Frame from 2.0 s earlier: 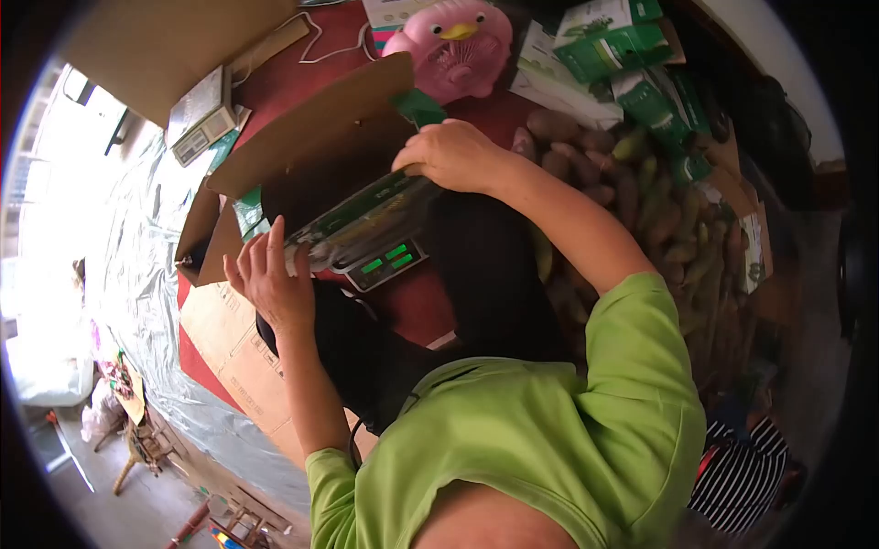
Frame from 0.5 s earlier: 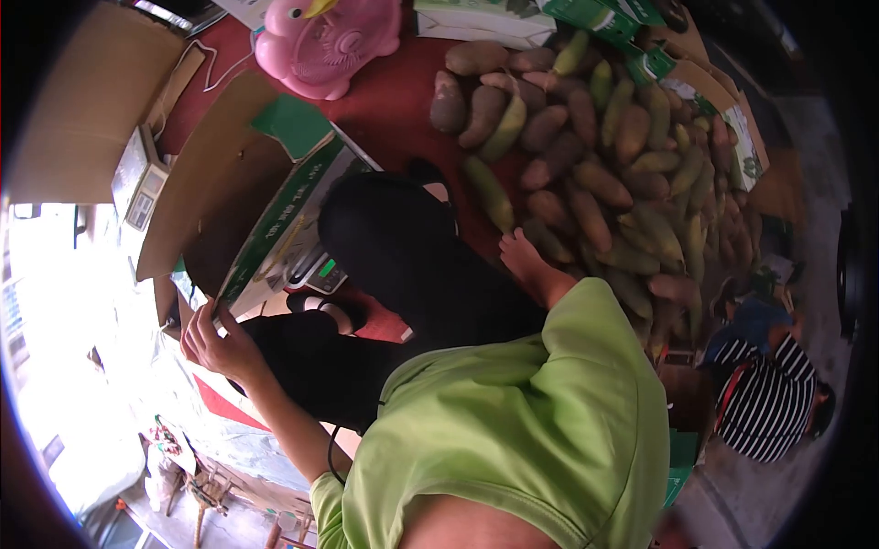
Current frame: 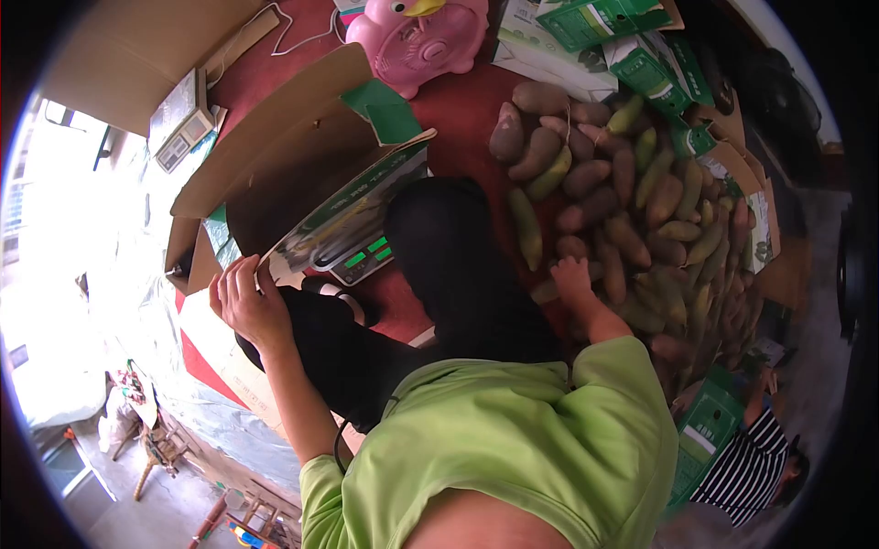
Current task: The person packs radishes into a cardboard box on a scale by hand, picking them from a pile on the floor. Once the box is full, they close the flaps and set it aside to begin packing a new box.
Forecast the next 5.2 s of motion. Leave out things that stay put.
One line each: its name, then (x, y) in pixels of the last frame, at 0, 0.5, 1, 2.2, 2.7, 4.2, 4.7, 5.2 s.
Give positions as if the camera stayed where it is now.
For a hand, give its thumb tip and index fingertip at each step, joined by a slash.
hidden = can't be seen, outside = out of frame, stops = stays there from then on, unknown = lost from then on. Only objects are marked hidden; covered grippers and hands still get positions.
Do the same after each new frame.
open green and white cardboard box: (302, 185) (294, 192) (295, 193) (327, 173) (323, 175) (296, 190) (292, 181) (299, 179)
green radish: (547, 292) (508, 111) (272, 195) hidden hidden hidden hidden hidden
green radish: hidden hidden hidden (664, 292) (663, 291) (260, 148) (293, 199) hidden
right hand: (560, 281)/(557, 273) (517, 151)/(532, 97) (318, 189)/(297, 163) (628, 280)/(629, 283) (681, 290)/(662, 297) (303, 184)/(285, 123) (299, 176)/(293, 177) (305, 175)/(292, 167)

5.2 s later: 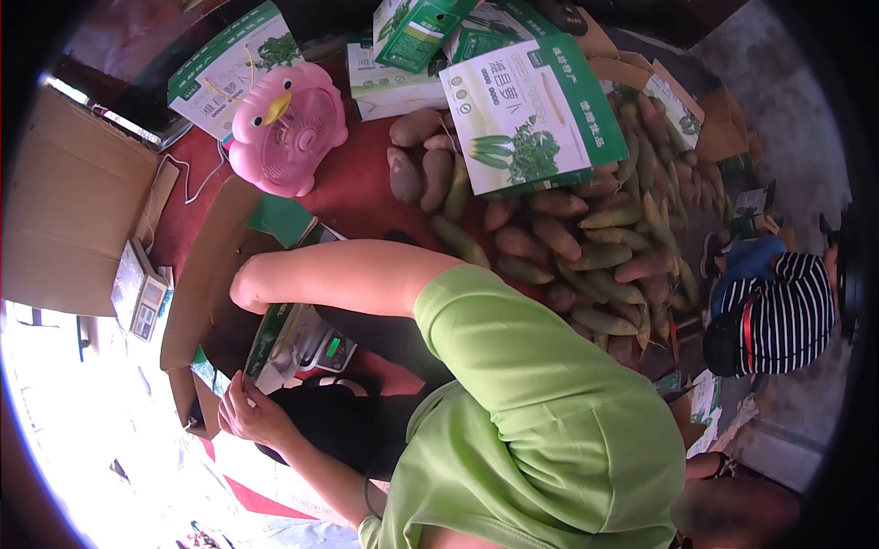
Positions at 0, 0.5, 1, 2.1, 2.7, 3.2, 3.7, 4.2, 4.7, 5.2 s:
open green and white cardboard box: (240, 302) (252, 293) (259, 290) (239, 327) (238, 330) (241, 291) (255, 299) (258, 290) (249, 293) (235, 310)
brownish radish: (555, 237) (555, 237) (546, 226) (451, 214) (220, 307) hidden hidden hidden hidden hidden
right hand: (245, 297)/(233, 295) (317, 217)/(309, 206) (547, 239)/(556, 217) (458, 242)/(453, 213) (264, 298)/(246, 277) (237, 339)/(225, 327) (404, 199)/(399, 189) (497, 261)/(501, 252) (462, 257)/(473, 236) (452, 265)/(462, 245)

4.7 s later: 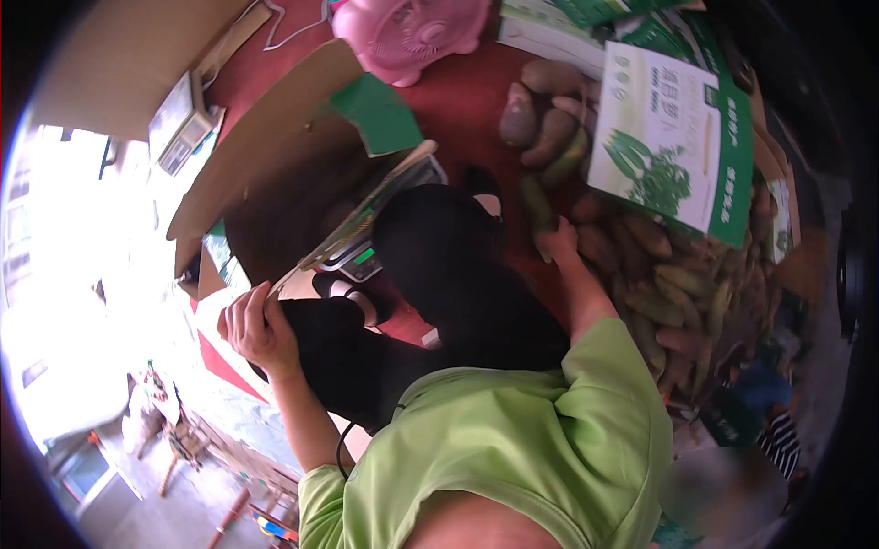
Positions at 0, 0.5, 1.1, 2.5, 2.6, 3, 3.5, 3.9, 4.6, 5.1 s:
open green and white cardboard box: (302, 185) (277, 202) (258, 220) (304, 189) (310, 187) (309, 186) (311, 176) (295, 186) (261, 205) (273, 228)
long green radish: (538, 213) (530, 206) (512, 93) hidden hidden hidden hidden (327, 180) stops
short dark green radish: (584, 274) (584, 274) (584, 274) (584, 274) (584, 274) (581, 270) (570, 272) (563, 278) (541, 161) (237, 151)
right hand: (537, 232)/(557, 216) (524, 234)/(542, 218) (532, 162)/(540, 101) (588, 197)/(591, 187) (585, 226)/(588, 218) (578, 291)/(582, 284) (576, 286)/(583, 266) (566, 286)/(566, 268) (529, 177)/(548, 135) (251, 189)/(201, 139)

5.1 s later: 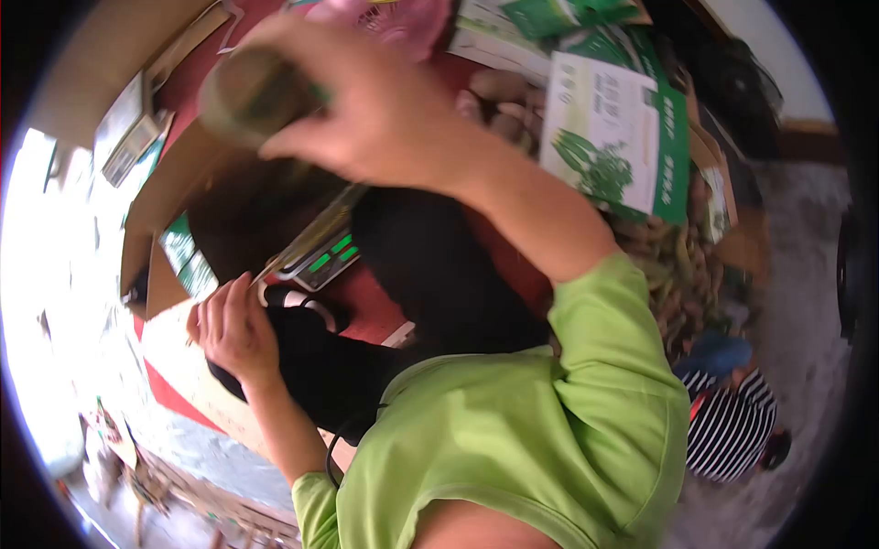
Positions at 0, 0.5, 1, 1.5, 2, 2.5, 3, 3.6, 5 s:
open green and white cardboard box: (254, 206) (299, 163) (303, 158) (298, 157) (278, 162) (254, 180) (238, 193) (285, 175) (301, 164)
plump green radish: (607, 284) (607, 284) (607, 284) (615, 288) (598, 275) (529, 152) (235, 137) hidden hidden
left hand: (248, 284)/(244, 276) (249, 273)/(243, 267) (246, 271)/(240, 267) (241, 270)/(235, 265) (245, 273)/(243, 263) (250, 279)/(245, 271) (246, 280)/(242, 270) (246, 273)/(246, 259) (242, 268)/(233, 263)
right hand: (272, 132)/(245, 57) (457, 142)/(469, 126) (544, 256)/(542, 245) (589, 278)/(588, 270) (579, 270)/(579, 254) (539, 166)/(559, 125) (278, 147)/(271, 67) (488, 136)/(488, 118) (508, 260)/(525, 249)

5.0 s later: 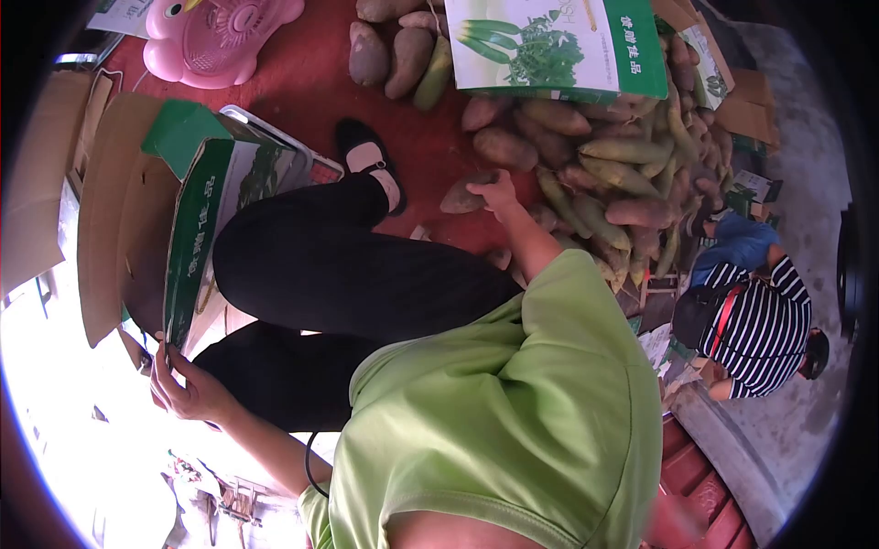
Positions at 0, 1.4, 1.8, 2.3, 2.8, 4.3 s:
flattened green radish carton: (554, 38) (554, 38) (551, 7) outside hidden hidden
right hand: (467, 191)/(487, 170) (543, 122)/(560, 119) (604, 77)/(619, 83) (621, 59)/(623, 50) unknown

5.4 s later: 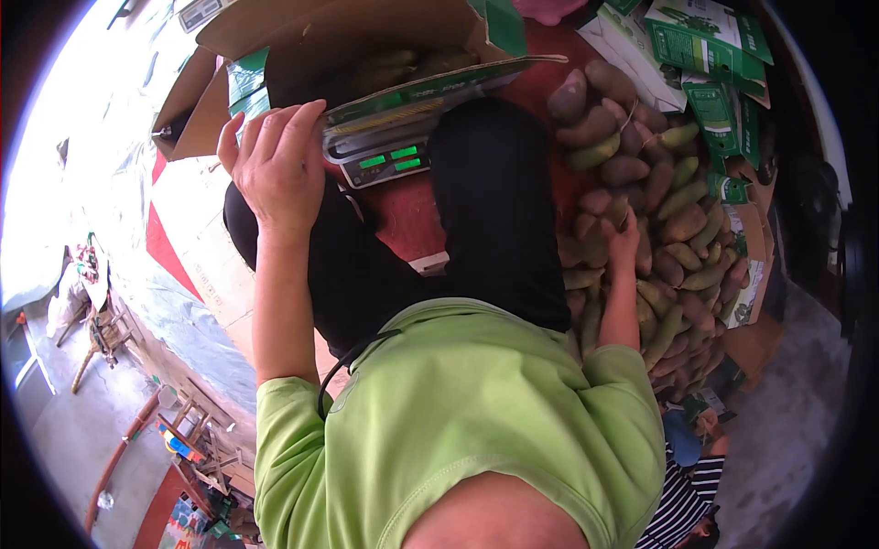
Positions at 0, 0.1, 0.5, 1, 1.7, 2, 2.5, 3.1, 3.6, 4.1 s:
short brown radish: (560, 250) (560, 250) (560, 250) (560, 250) (560, 250) (552, 257) (560, 251) (632, 80) (362, 19) hidden
green radish with long root: (614, 214) (628, 180) (686, 5) (404, 33) hidden hidden hidden hidden hidden hidden
left hand: (313, 118)/(319, 105) (312, 119)/(316, 105) (306, 134)/(320, 110) (313, 126)/(320, 105) (304, 111)/(302, 89) (307, 109)/(300, 88) (293, 112)/(295, 89) (294, 118)/(295, 105) (316, 140)/(311, 121) (300, 142)/(294, 119)
right hand: (603, 221)/(621, 202) (615, 195)/(634, 173) unknown

